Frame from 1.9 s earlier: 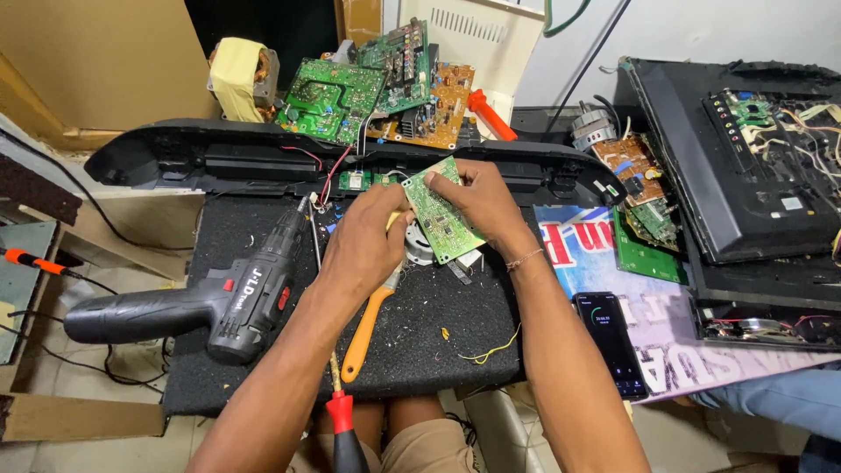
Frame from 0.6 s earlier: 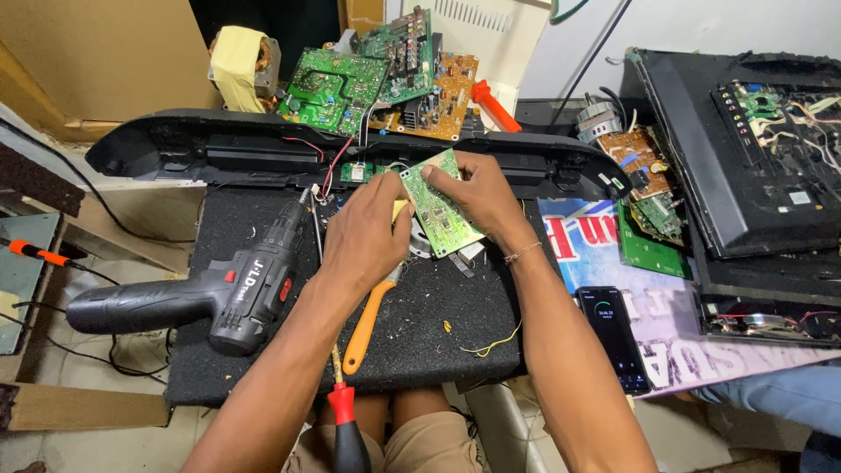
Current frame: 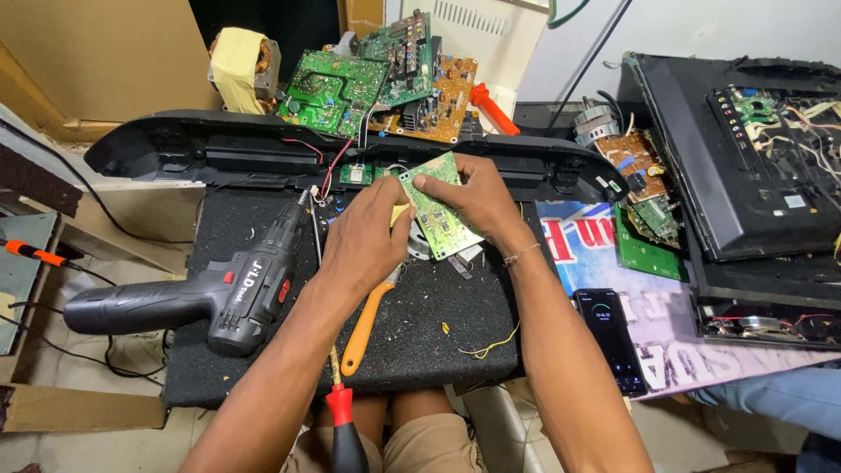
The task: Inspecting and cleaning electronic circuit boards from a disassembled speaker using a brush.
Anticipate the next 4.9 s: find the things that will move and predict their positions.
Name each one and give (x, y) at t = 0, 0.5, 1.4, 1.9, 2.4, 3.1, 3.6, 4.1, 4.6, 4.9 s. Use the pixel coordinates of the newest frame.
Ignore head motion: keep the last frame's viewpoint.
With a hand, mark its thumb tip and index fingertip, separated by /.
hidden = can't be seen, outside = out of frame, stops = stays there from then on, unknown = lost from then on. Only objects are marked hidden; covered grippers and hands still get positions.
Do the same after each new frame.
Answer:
small green circuit board: (442, 206) (439, 204) (423, 180) (419, 176) (411, 179) (407, 167) (410, 180) (415, 178) (420, 187) (414, 190)
small yellow cleaning pad: (398, 213) (371, 190) (364, 193) (356, 190) (346, 187) (340, 187) (340, 184) (357, 176) (375, 192) (375, 195)
left hand: (411, 214)/(405, 208) (376, 187)/(376, 180) (399, 188)/(386, 185) (387, 181)/(377, 183) (377, 174)/(364, 172) (358, 160)/(360, 170) (375, 167)/(345, 154) (355, 178)/(358, 176) (378, 194)/(379, 186) (375, 195)/(377, 190)
right hand: (411, 181)/(428, 189) (430, 153)/(441, 184) (439, 146)/(429, 136) (447, 145)/(429, 138) (434, 149)/(423, 146) (446, 155)/(441, 144) (427, 165)/(418, 152) (425, 160)/(424, 146) (427, 167)/(419, 156) (424, 173)/(423, 168)

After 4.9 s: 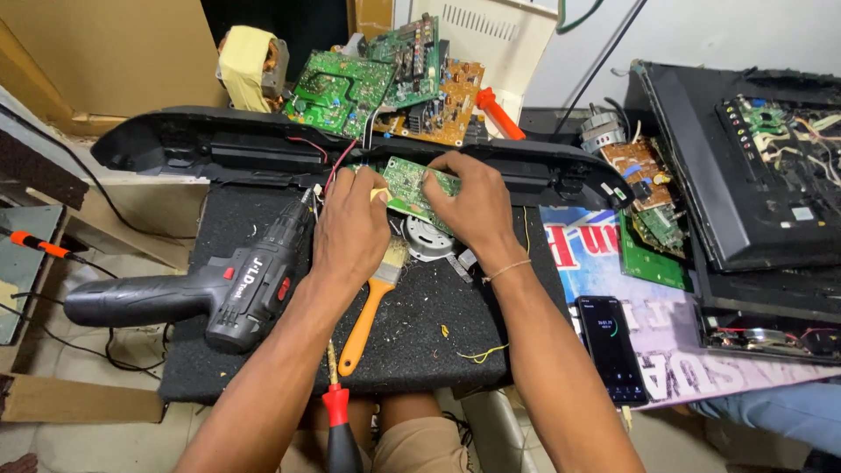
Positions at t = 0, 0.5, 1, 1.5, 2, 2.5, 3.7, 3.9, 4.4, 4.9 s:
left hand: (380, 195)/(382, 190) (384, 198)/(387, 188) (389, 203)/(391, 194) (384, 202)/(389, 200) (391, 205)/(392, 205) stops

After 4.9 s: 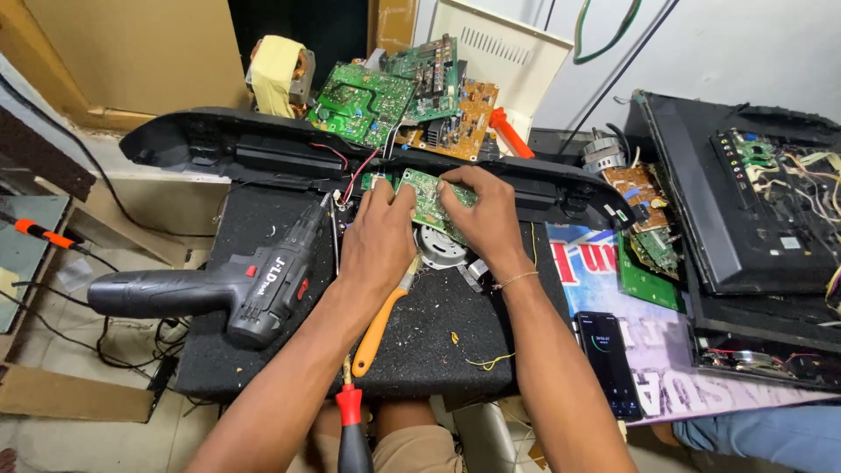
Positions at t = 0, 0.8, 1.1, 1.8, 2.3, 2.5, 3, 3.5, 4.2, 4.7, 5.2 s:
left hand: (407, 211)/(406, 215) (405, 210)/(409, 216) (399, 210)/(402, 215) (390, 217)/(405, 218) (390, 222)/(410, 218) (389, 224)/(406, 216) (390, 223)/(408, 213) (392, 222)/(407, 216) (397, 225)/(408, 213) stops

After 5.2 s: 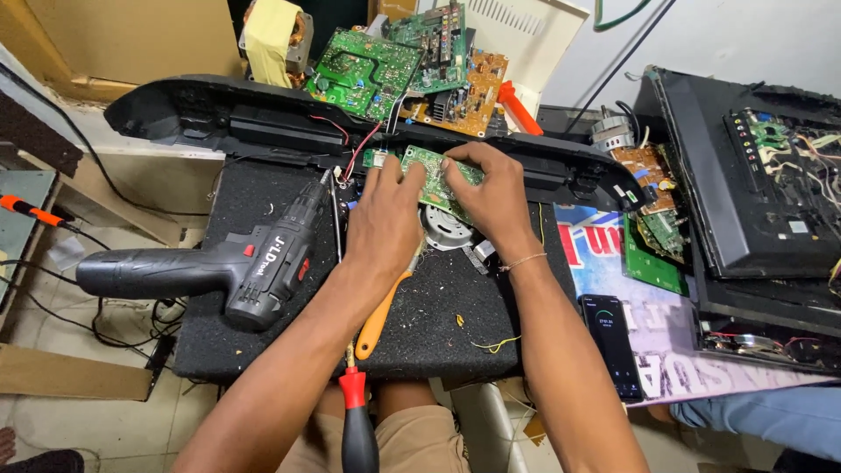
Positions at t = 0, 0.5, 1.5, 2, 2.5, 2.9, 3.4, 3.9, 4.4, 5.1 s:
left hand: (396, 208)/(418, 195) (402, 209)/(412, 189) (393, 205)/(418, 194) (395, 201)/(413, 191) (400, 204)/(415, 185) (401, 202)/(413, 192) (402, 192)/(409, 191) (398, 201)/(414, 196) stops

